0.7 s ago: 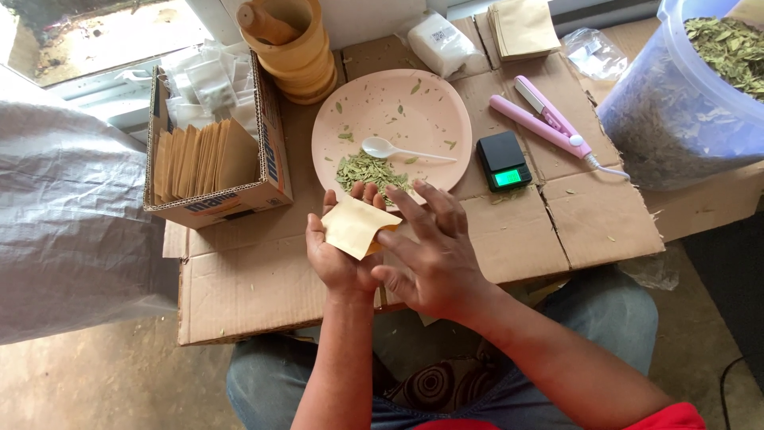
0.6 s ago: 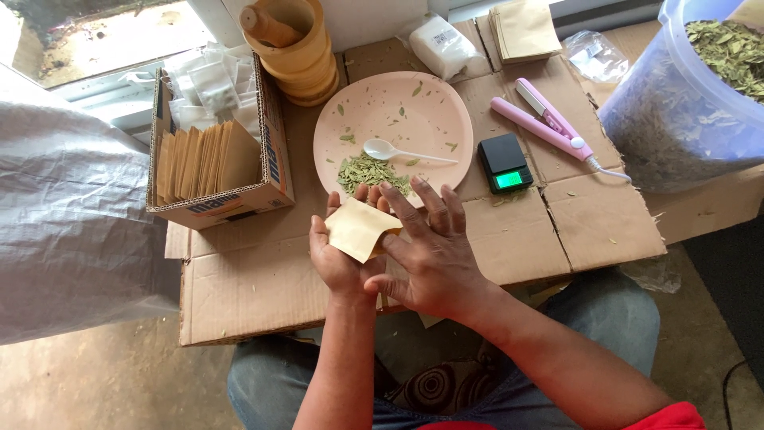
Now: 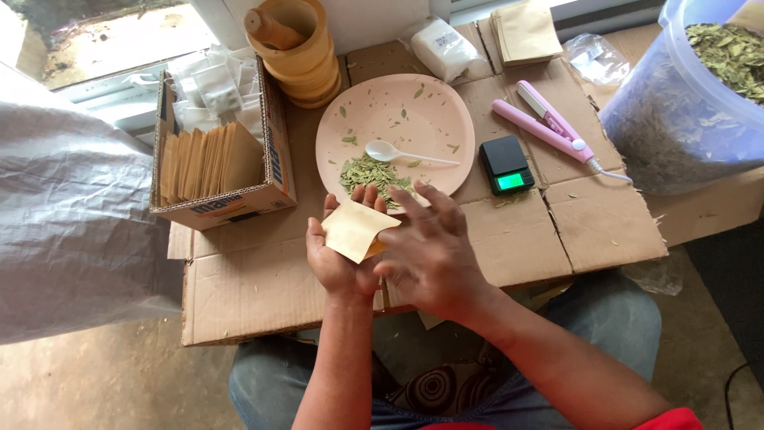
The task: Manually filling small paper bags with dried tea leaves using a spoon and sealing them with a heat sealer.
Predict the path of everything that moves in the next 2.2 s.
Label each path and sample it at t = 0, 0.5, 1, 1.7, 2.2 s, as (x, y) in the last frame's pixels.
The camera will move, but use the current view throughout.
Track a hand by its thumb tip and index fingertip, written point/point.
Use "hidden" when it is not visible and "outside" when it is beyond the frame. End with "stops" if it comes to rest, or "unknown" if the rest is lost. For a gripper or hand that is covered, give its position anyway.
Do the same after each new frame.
small brown paper bag: (357, 231) (364, 225) (378, 223) (387, 235) (385, 237)
left hand: (312, 220)/(331, 198) (329, 217)/(321, 191) (364, 234)/(343, 208) (377, 218)/(376, 217) (365, 214)/(371, 217)
right hand: (369, 270)/(380, 239) (387, 223)/(391, 186) (394, 209)/(395, 164) (391, 216)/(397, 172) (393, 208)/(398, 209)

